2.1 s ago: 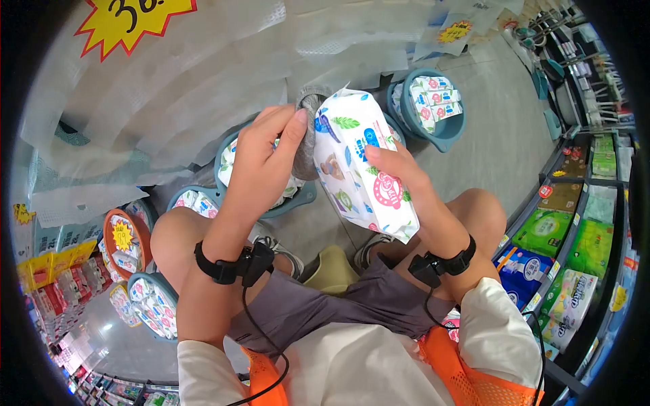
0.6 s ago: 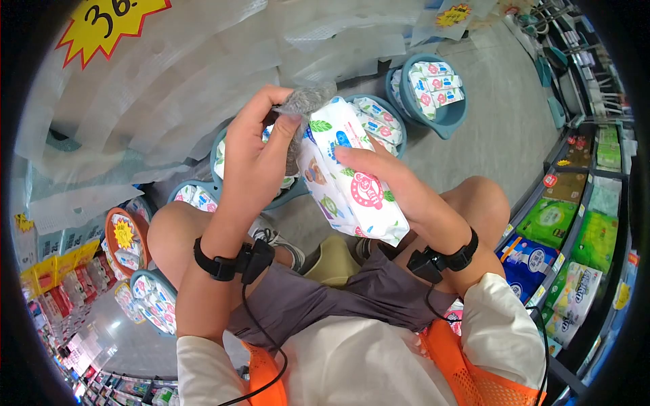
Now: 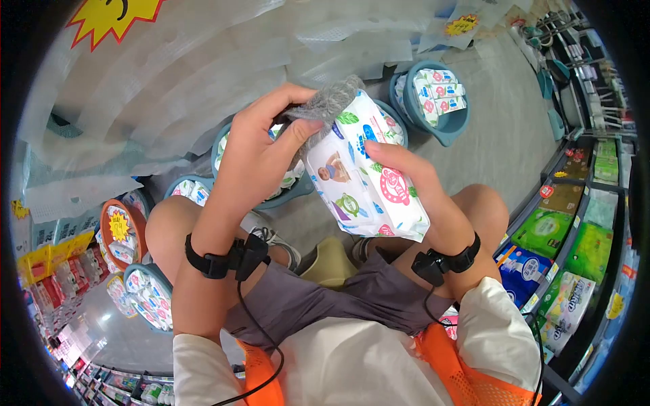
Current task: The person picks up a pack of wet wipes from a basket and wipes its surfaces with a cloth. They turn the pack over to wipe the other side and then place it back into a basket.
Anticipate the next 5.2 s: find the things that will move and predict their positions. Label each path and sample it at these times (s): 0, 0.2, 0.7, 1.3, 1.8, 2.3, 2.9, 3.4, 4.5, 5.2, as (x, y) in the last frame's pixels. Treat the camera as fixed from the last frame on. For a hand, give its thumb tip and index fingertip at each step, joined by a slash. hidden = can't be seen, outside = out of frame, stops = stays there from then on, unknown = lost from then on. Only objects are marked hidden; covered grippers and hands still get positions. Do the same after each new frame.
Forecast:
white pack of baby wet wipes: (364, 171) (366, 170) (372, 159) (401, 128) (413, 112) (403, 126) (400, 120) (398, 130) (368, 120) (345, 176)
gray striped cloth: (323, 108) (312, 114) (293, 136) (325, 131) (390, 145) (376, 160) (372, 152) (366, 154) (354, 171) (313, 173)
left hand: (317, 121)/(317, 103) (312, 122)/(311, 105) (305, 114)/(298, 111) (320, 116)/(318, 106) (362, 177)/(389, 143) (388, 183)/(375, 125) (371, 189)/(375, 130) (352, 189)/(372, 149) (362, 146)/(351, 122) (293, 86)/(329, 97)
right hand: (366, 142)/(337, 145) (376, 140)/(341, 144) (398, 126)/(352, 122) (435, 97)/(387, 85) (431, 102)/(391, 92) (419, 112)/(371, 103) (409, 105)/(370, 91) (415, 103)/(376, 96) (364, 134)/(363, 113) (340, 169)/(342, 128)

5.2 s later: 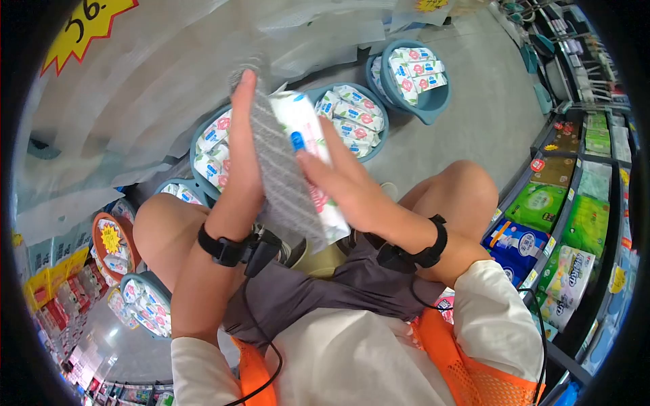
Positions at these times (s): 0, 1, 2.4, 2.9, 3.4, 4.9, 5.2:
white pack of baby wet wipes: (310, 162) (331, 172) (318, 156) (323, 110) (318, 112) (305, 118) (305, 120)
gray striped cloth: (278, 162) (296, 152) (290, 160) (305, 150) (302, 143) (270, 149) (269, 151)
left hand: (248, 77)/(288, 83) (286, 73)/(287, 67) (282, 88)/(296, 91) (316, 107)/(314, 93) (335, 123)/(312, 94) (266, 86)/(295, 86) (260, 88)/(293, 87)
right hand: (301, 155)/(304, 113) (314, 136)/(290, 139) (303, 153)/(297, 123) (329, 147)/(341, 79) (331, 160)/(337, 89) (295, 146)/(319, 105) (296, 143)/(317, 110)

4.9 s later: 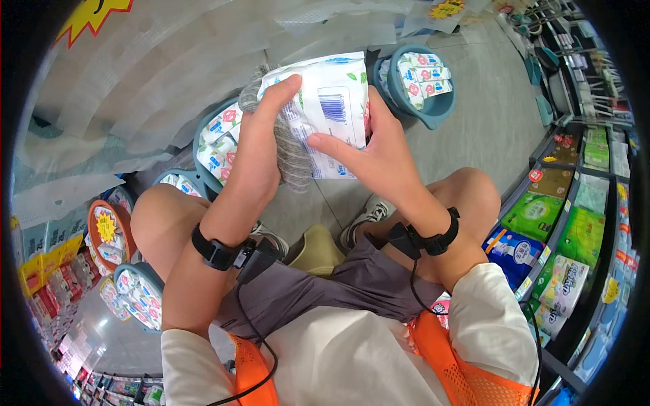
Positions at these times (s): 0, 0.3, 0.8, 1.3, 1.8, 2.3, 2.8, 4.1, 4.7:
white pack of baby wet wipes: (323, 114) (322, 116) (336, 131) (335, 132) (326, 135) (333, 134) (334, 133) (320, 147) (333, 153)
gray striped cloth: (284, 142) (284, 143) (284, 121) (280, 123) (283, 129) (280, 122) (284, 122) (262, 111) (312, 101)
left hand: (287, 78)/(313, 80) (280, 79)/(311, 81) (313, 106)/(324, 105) (307, 113)/(319, 108) (287, 113)/(309, 108) (321, 115)/(317, 105) (311, 114)/(321, 111) (232, 56)/(279, 53) (321, 103)/(314, 53)
right hand: (312, 140)/(336, 102) (313, 137)/(334, 106) (353, 102)/(331, 103) (365, 104)/(334, 105) (356, 105)/(328, 105) (355, 100)/(329, 106) (360, 100)/(333, 102) (321, 118)/(315, 112) (347, 101)/(328, 109)

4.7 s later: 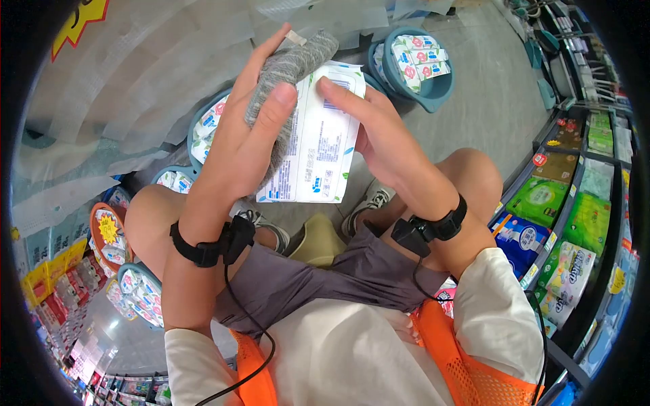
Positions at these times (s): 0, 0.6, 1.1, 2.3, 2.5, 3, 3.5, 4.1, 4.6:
white pack of baby wet wipes: (317, 137) (343, 112) (353, 70) (367, 56) (373, 56) (380, 63) (379, 69) (377, 74) (377, 91)
gray striped cloth: (286, 83) (322, 77) (317, 97) (328, 79) (328, 80) (339, 92) (358, 130) (361, 134) (331, 105)
left hand: (291, 83)/(289, 35) (334, 113)/(320, 41) (360, 150)/(341, 71) (327, 94)/(290, 37) (317, 83)/(300, 53) (345, 128)/(315, 85) (364, 164)/(327, 104) (359, 157)/(338, 102) (344, 126)/(329, 78)
right hand: (327, 82)/(311, 92) (378, 46)/(343, 55) (360, 61)/(339, 70) (418, 31)/(377, 25) (422, 32)/(382, 23) (425, 34)/(381, 26) (417, 42)/(371, 33) (405, 54)/(365, 42) (401, 50)/(358, 39)

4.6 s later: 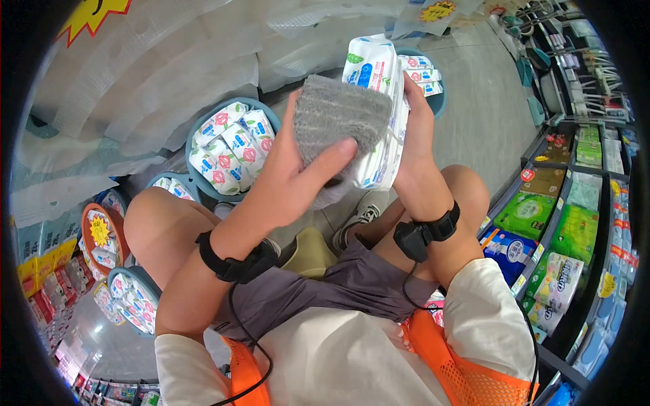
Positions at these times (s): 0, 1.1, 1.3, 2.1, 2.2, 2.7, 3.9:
white pack of baby wet wipes: (378, 112) (366, 133) (366, 120) (348, 147) (348, 149) (342, 149) (329, 145)
gray striped cloth: (339, 124) (340, 127) (341, 151) (312, 104) (307, 101) (289, 97) (276, 95)
left hand: (351, 145)/(338, 99) (352, 170)/(336, 97) (351, 199)/(335, 102) (323, 103)/(331, 98) (319, 97)/(331, 100) (296, 73)/(312, 91) (300, 83)/(301, 83)
right hand: (402, 75)/(364, 63) (385, 77)/(351, 74) (387, 77)/(354, 75) (380, 84)/(344, 87) (376, 84)/(340, 87) (371, 84)/(329, 90) (362, 79)/(317, 88)

